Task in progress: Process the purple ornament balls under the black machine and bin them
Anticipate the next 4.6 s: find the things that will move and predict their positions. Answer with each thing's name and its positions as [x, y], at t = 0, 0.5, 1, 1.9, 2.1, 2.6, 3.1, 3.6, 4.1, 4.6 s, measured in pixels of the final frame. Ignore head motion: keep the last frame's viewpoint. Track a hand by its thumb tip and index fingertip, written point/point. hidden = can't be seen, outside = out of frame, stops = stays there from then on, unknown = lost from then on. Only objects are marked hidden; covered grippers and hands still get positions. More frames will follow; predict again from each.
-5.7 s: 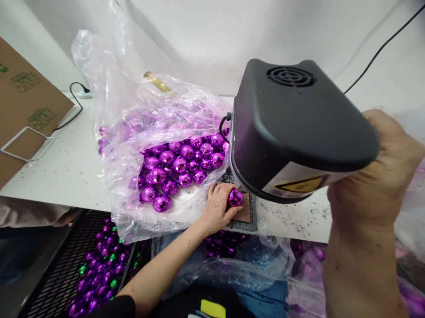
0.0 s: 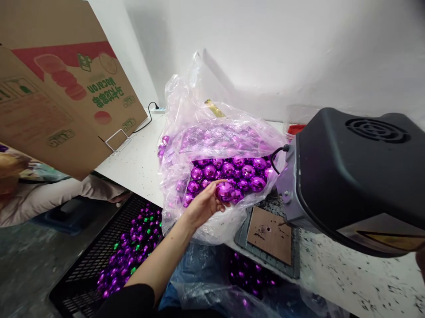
purple ornament ball: [225, 192] [249, 222] [251, 224] [252, 218] [253, 213] [251, 214] [264, 219] [273, 228] stops
left hand: [220, 186]/[228, 183] [241, 210]/[253, 214] [246, 215]/[253, 214] [248, 207]/[256, 214] [249, 207]/[253, 210] [246, 205]/[254, 210] [272, 227]/[267, 213] [277, 240]/[281, 222] [285, 239]/[283, 225] [286, 242]/[283, 223]

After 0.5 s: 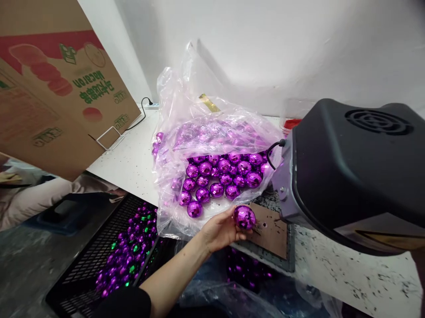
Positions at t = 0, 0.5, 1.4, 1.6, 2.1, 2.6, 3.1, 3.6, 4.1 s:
purple ornament ball: [244, 218] [246, 220] [247, 214] [248, 209] [246, 210] [258, 215] [268, 223] stops
red-handled machine lever: hidden hidden outside outside outside outside outside outside [418, 310]
left hand: [236, 207]/[248, 210] [240, 212]/[248, 210] [243, 203]/[251, 210] [244, 203]/[248, 207] [241, 201]/[249, 206] [267, 222]/[262, 208] [272, 235]/[275, 216] [279, 233]/[277, 219] [281, 236]/[278, 217]

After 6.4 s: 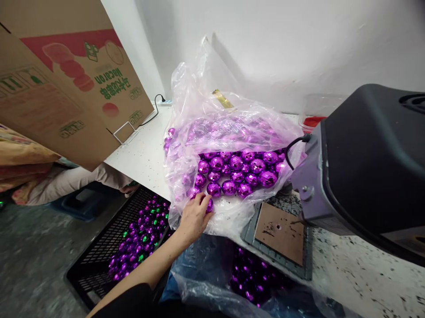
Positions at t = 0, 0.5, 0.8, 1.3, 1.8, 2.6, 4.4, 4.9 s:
purple ornament ball: [207, 204] [242, 219] [252, 215] [279, 222] [285, 227] [288, 226] hidden hidden
purple ornament ball: [244, 190] [244, 190] [244, 190] [244, 190] [244, 190] [244, 190] [244, 190] [241, 180]
left hand: [210, 210]/[211, 196] [239, 216]/[244, 209] [251, 210]/[253, 205] [283, 230]/[277, 211] [288, 235]/[288, 219] [291, 238]/[291, 219] [254, 248]/[263, 233] [246, 189]/[246, 175]

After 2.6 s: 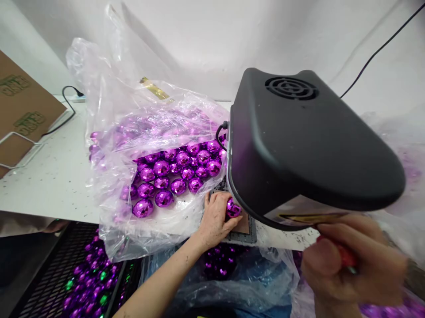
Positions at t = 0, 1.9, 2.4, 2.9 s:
purple ornament ball: [195, 185] [195, 185] [189, 178] [203, 204]
left hand: [239, 216]/[237, 200] [210, 240]/[216, 223] [194, 186]/[193, 171] [201, 201]/[208, 194]

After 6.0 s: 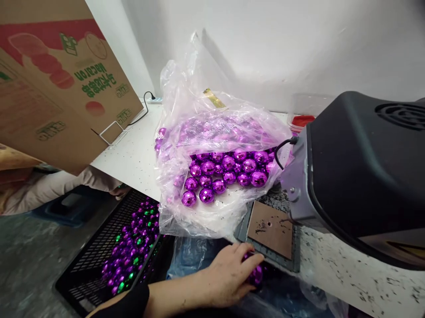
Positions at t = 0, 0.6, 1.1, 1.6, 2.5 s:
purple ornament ball: [218, 186] [229, 189] [254, 211] [270, 218] [261, 211]
left hand: [257, 298]/[266, 258] [234, 187]/[233, 178] [256, 205]/[256, 203] [274, 221]/[274, 214] [262, 205]/[262, 204]

